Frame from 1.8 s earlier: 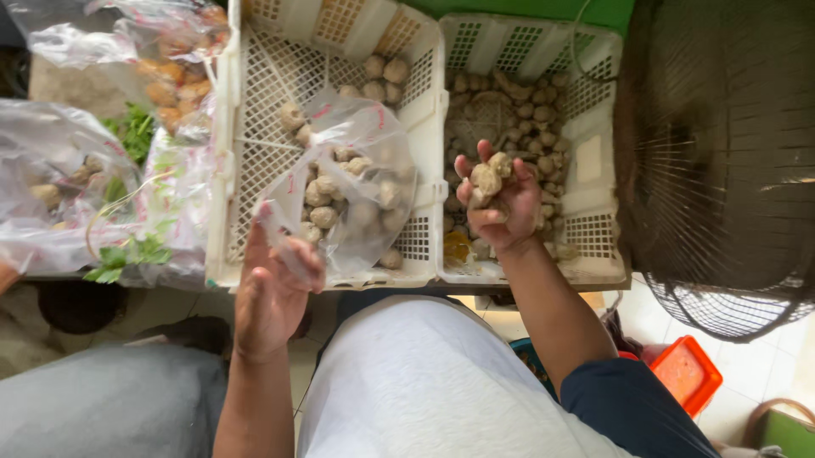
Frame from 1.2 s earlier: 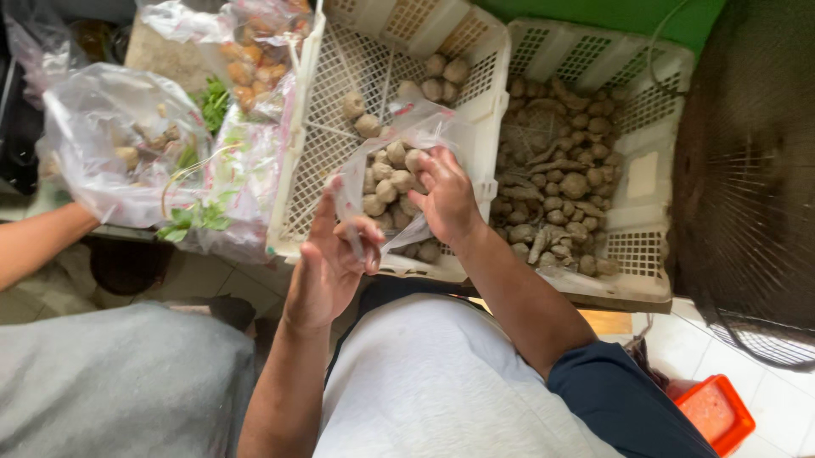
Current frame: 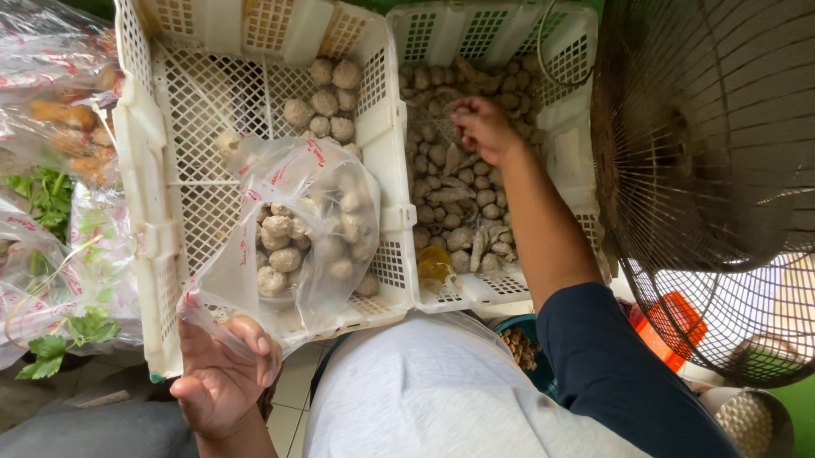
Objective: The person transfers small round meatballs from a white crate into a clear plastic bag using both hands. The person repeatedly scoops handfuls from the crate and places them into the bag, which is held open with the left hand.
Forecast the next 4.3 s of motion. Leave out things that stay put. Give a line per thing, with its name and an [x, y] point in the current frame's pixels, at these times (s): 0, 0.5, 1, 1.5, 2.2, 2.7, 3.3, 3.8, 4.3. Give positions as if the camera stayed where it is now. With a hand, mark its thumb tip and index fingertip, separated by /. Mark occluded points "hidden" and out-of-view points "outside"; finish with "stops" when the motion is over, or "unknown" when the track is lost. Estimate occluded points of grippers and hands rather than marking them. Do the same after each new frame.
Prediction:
clear plastic bag with red print: [299, 235] [298, 238] [293, 244] [293, 247] [295, 245] [292, 254] [291, 258] [285, 244] [285, 248]
left hand: [168, 388]/[193, 295] [166, 386]/[193, 292] [171, 385]/[196, 293] [161, 391]/[189, 297] [162, 388]/[191, 297] [162, 390]/[191, 301] [155, 396]/[186, 305] [151, 386]/[185, 303] [152, 389]/[185, 298]
right hand: [454, 113]/[451, 107] [445, 139]/[427, 123] [433, 168]/[429, 154] [432, 153]/[427, 150] [443, 167]/[444, 161] [419, 205]/[416, 179] [415, 184]/[416, 171] [465, 169]/[447, 172] [403, 195]/[408, 183]

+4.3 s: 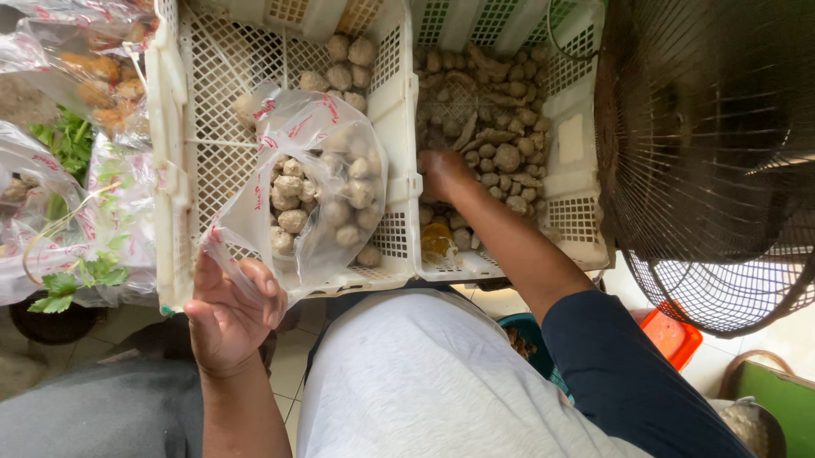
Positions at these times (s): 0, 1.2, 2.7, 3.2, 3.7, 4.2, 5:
clear plastic bag with red print: [309, 195] [286, 192] [317, 188] [319, 189] [314, 194] [317, 205] [315, 201]
left hand: [179, 309]/[214, 232] [167, 321]/[235, 213] [220, 304]/[210, 227] [213, 307]/[206, 228] [213, 306]/[212, 224] [218, 310]/[218, 228] [207, 308]/[206, 230]
right hand: [415, 177]/[420, 166] [311, 166]/[273, 173] [442, 134]/[442, 117] [450, 134]/[450, 113] [468, 151]/[467, 147] [460, 151]/[460, 141] [455, 150]/[454, 142]

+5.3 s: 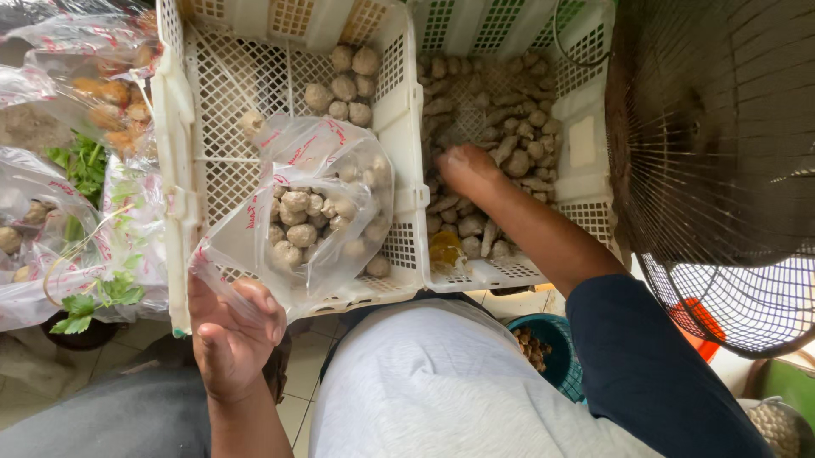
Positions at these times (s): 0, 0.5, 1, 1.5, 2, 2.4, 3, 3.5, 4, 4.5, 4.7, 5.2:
clear plastic bag with red print: [309, 216] [305, 220] [309, 213] [311, 212] [309, 207] [310, 204] [323, 220] [317, 216] [313, 220] [291, 211] [281, 218] [265, 214]
handful of small round meatballs: hidden hidden [483, 135] [479, 128] [482, 118] [485, 110] [495, 194] [510, 202] [485, 206] [317, 263] [299, 242] [314, 224]
left hand: [198, 334]/[199, 251] [195, 336]/[199, 254] [201, 332]/[206, 252] [198, 329]/[206, 252] [202, 330]/[212, 262] [204, 326]/[222, 250] [214, 330]/[227, 255] [194, 330]/[207, 265] [191, 334]/[204, 264] [193, 340]/[206, 254] [194, 341]/[204, 259] [201, 336]/[216, 258]
right hand: [454, 173]/[451, 173] [440, 180]/[442, 173] [515, 109]/[480, 109] [504, 108]/[483, 103] [476, 105]/[478, 98] [476, 93]/[471, 91] [515, 174]/[503, 151] [545, 183]/[512, 154] [516, 183]/[478, 157] [336, 230]/[280, 220] [312, 213]/[263, 200] [335, 212]/[288, 182]

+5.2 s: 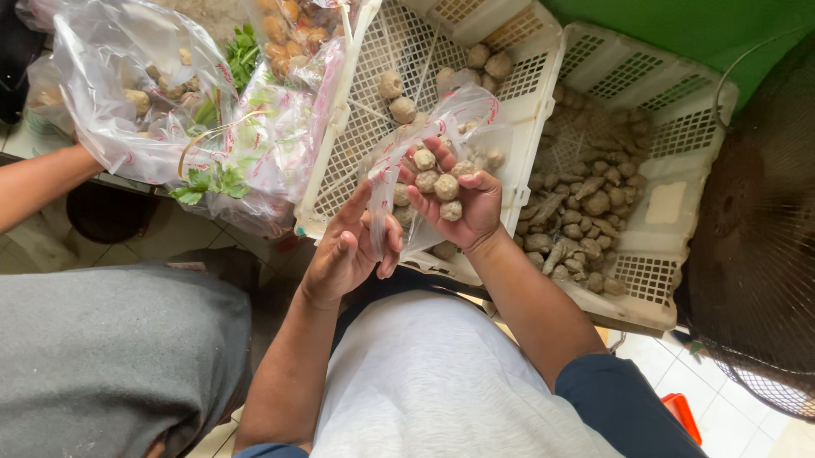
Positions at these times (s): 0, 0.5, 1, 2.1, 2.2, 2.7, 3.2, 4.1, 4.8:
clear plastic bag with red print: [433, 153] [439, 155] [451, 180] [437, 164] [434, 167] [426, 175] [423, 175] [422, 173] [436, 168]
left hand: [342, 236]/[369, 176] [355, 237]/[384, 178] [347, 235]/[368, 165] [329, 222]/[340, 164] [326, 225]/[337, 169] [305, 227]/[320, 174] [296, 235]/[316, 180] [297, 233]/[318, 180] [314, 226]/[340, 173]
right hand: [465, 179]/[431, 139] [459, 166]/[444, 143] [481, 227]/[472, 209] [573, 128]/[576, 118] [572, 113]/[584, 91] [547, 113]/[549, 91] [635, 137]/[621, 124] [559, 131]/[568, 128] [600, 118]/[604, 118]

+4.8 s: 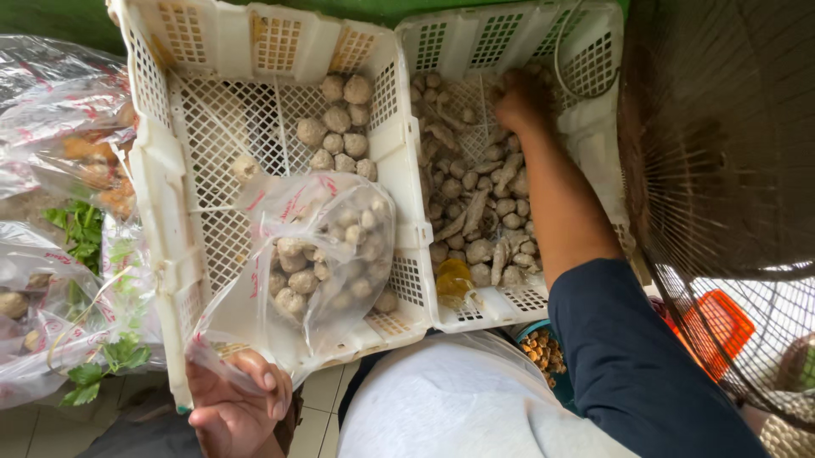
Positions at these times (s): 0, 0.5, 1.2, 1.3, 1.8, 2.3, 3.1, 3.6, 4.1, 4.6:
clear plastic bag with red print: [311, 267] [308, 276] [309, 256] [304, 262] [295, 307] [277, 346] [310, 298] [302, 287] stops
handful of small round meatballs: hidden [503, 154] [501, 145] [501, 144] [500, 137] [343, 344] hidden hidden hidden hidden
left hand: [184, 424]/[195, 341] [184, 425]/[194, 350] [187, 426]/[197, 348] [187, 427]/[199, 346] [194, 442]/[199, 344] outside/[222, 365] outside/[182, 378] [179, 455]/[172, 365] [180, 453]/[178, 367] [187, 455]/[188, 368]
right hand: [488, 91]/[494, 87] [513, 127]/[494, 135] [523, 81]/[532, 67] [518, 89]/[526, 68] [506, 112]/[491, 122] [362, 292]/[305, 303] [457, 187]/[457, 184] [458, 178]/[443, 165] [434, 199]/[427, 191] [456, 249]/[444, 245]

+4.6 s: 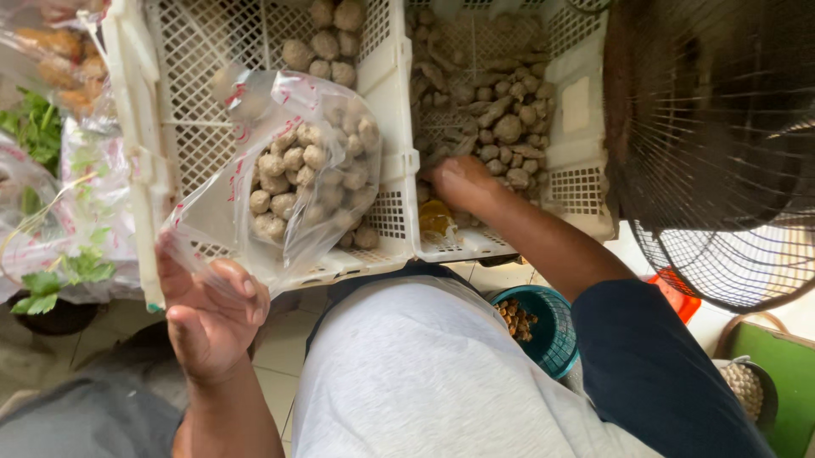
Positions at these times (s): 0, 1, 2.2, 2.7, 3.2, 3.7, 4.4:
left hand: [166, 322]/[168, 245] [168, 319]/[169, 241] [158, 321]/[161, 247] [177, 321]/[184, 243] [170, 313]/[179, 239] [166, 305]/[171, 239] [169, 312]/[175, 245]
right hand: [441, 189]/[429, 186] [472, 103]/[475, 100] [481, 45]/[481, 36] [510, 148]/[493, 132] [475, 104]/[485, 88] [450, 118]/[443, 88] [535, 118]/[491, 106]

